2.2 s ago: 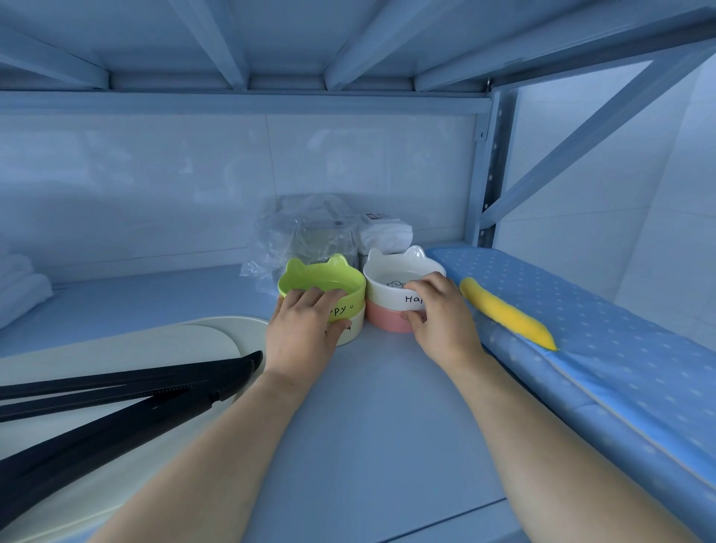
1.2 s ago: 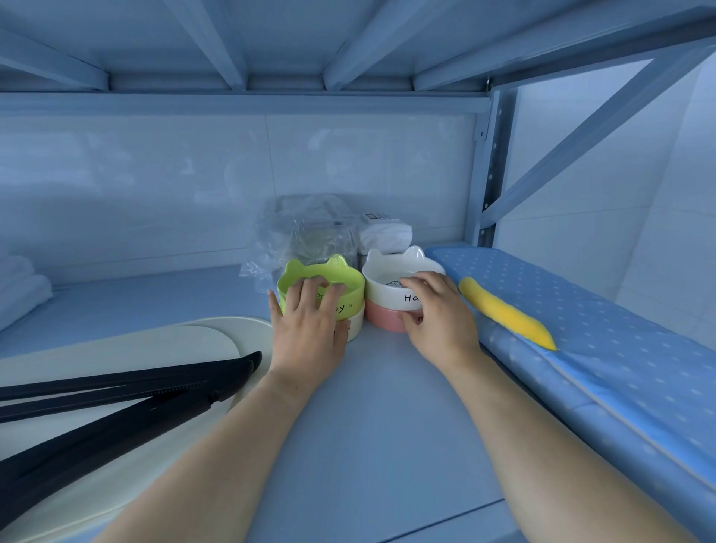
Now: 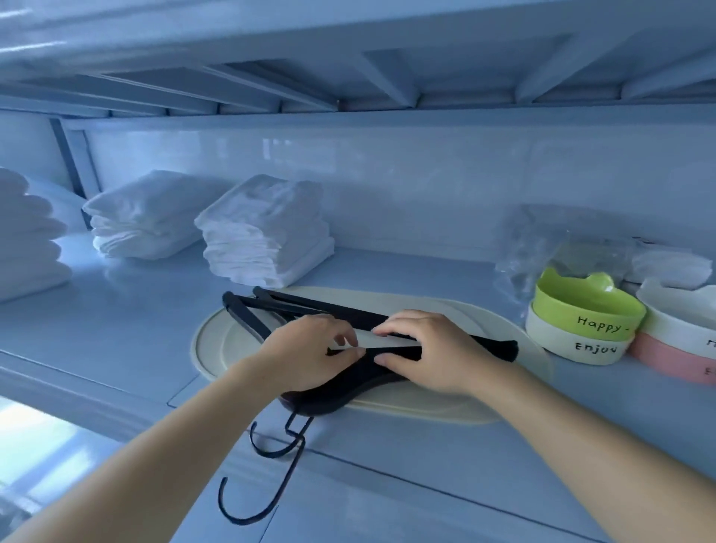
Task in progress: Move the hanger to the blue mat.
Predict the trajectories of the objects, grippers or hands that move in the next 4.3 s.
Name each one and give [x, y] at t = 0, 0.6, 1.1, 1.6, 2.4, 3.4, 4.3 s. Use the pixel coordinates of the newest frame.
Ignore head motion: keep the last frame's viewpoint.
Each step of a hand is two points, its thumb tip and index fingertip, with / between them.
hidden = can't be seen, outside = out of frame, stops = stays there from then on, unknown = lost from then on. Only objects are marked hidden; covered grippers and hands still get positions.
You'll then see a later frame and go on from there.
black clothes hangers: [352, 364] [346, 354] [364, 345] [357, 346] [351, 325] [364, 395] outside
left hand: [364, 347]/[359, 345] [341, 338]/[345, 350] [345, 328]/[338, 346] [308, 340]/[341, 347] [387, 359]/[375, 356] [370, 433]/[372, 412] outside
right hand: [372, 357]/[368, 331] [357, 376]/[368, 356] [380, 361]/[388, 346] [387, 365]/[387, 349] [426, 370]/[445, 339] [452, 487]/[484, 466] unknown

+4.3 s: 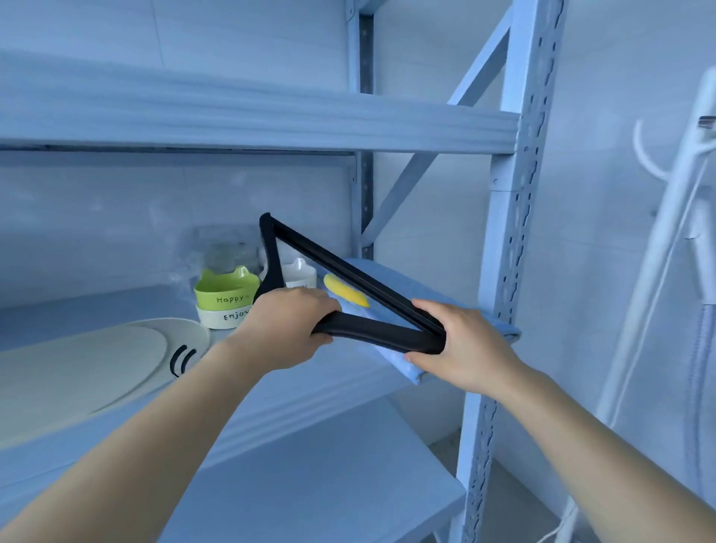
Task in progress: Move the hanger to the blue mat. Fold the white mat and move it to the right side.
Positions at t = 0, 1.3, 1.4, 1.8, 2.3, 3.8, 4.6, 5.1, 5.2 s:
black clothes hangers: [330, 302] [438, 286] [441, 287] [459, 291] [461, 292] [439, 301] hidden hidden hidden
left hand: [336, 328]/[338, 315] [424, 308]/[422, 302] [426, 307]/[425, 301] [446, 308]/[444, 302] [445, 309]/[445, 303] [278, 364]/[277, 348] outside outside outside
right hand: [405, 353]/[409, 296] [468, 319]/[479, 312] [471, 320]/[481, 313] [488, 319]/[493, 310] [480, 321]/[479, 308] [295, 354]/[289, 336] outside outside outside

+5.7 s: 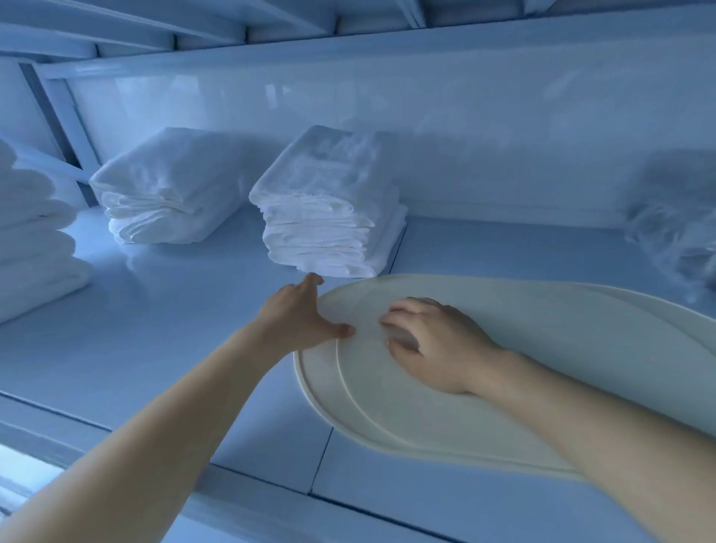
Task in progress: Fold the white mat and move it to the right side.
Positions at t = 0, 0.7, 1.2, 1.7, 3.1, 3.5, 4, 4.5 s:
white oval mat: [526, 358] [554, 375] [534, 372] [564, 379] [639, 372] [647, 366] [628, 365] [641, 372]
left hand: [353, 327]/[322, 278] [349, 268]/[356, 264] [365, 329]/[393, 305] [472, 322]/[484, 300] [670, 399]/[651, 361] [712, 408]/[690, 374] [664, 384]/[652, 349] [637, 411]/[637, 391]
right hand: [384, 335]/[380, 323] [389, 328]/[393, 325] [392, 290]/[417, 339] [533, 309]/[541, 319] [715, 470]/[651, 367] [712, 389]/[672, 349] [707, 388]/[656, 369] outside/[693, 421]

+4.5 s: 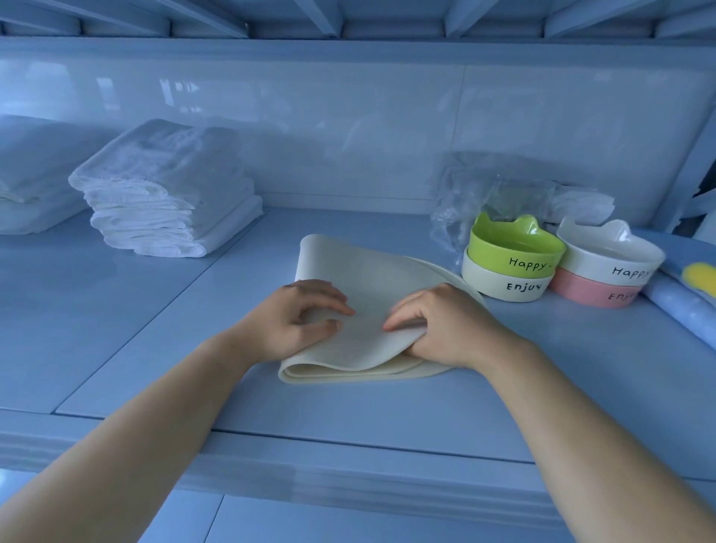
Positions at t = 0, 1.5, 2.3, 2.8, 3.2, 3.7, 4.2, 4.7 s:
white oval mat: [375, 308] [385, 278] [372, 288] [368, 301] [365, 302] [367, 294] [368, 276] [356, 260]
left hand: [336, 327]/[351, 317] [309, 318]/[363, 302] [332, 294]/[345, 285] [305, 267]/[348, 267] [297, 273]/[335, 269] [311, 263]/[339, 257] [336, 251]/[354, 241] [334, 286]/[355, 272]
right hand: [412, 339]/[382, 333] [412, 329]/[386, 311] [375, 327]/[377, 306] [370, 290]/[372, 276] [375, 291]/[379, 274] [369, 280]/[369, 260] [354, 266]/[359, 252] [338, 306]/[343, 276]

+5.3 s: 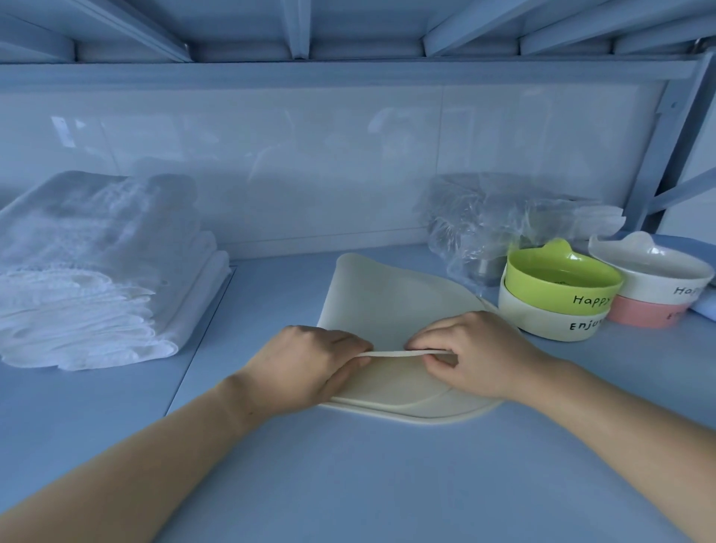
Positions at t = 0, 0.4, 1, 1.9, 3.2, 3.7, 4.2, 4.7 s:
white oval mat: [397, 330] [400, 330] [400, 319] [389, 300] [364, 298] [378, 291] [380, 288] [385, 285]
left hand: [364, 354]/[367, 356] [376, 419]/[382, 380] [345, 391]/[395, 367] [309, 331]/[379, 315] [326, 336]/[351, 320] [363, 319]/[381, 301] [348, 330]/[357, 294] [360, 321]/[371, 290]
right hand: [425, 355]/[406, 354] [406, 412]/[399, 378] [427, 386]/[397, 356] [444, 322]/[392, 323] [438, 322]/[403, 314] [447, 308]/[423, 305] [413, 320]/[387, 301] [434, 308]/[406, 294]

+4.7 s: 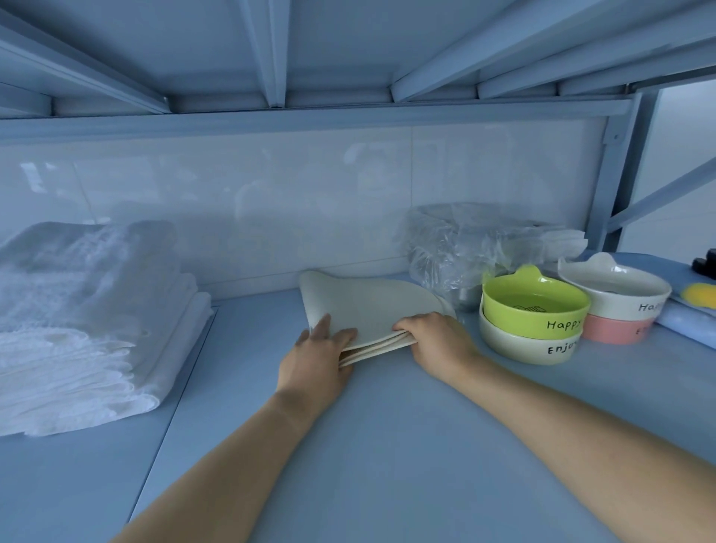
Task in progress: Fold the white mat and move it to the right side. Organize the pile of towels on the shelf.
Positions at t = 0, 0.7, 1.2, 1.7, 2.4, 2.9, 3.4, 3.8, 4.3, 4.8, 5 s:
white oval mat: [369, 313] [373, 317] [369, 316] [366, 310] [366, 290] [366, 290] hidden hidden hidden hidden hidden
left hand: [348, 357]/[357, 324] [338, 362]/[346, 316] [356, 372]/[352, 325] [336, 396]/[328, 356] [111, 537]/[119, 472] outside outside unknown
right hand: [419, 338]/[391, 325] [414, 355]/[390, 341] [406, 351]/[400, 347] [380, 373]/[376, 360] [231, 472]/[201, 469] outside outside outside unknown

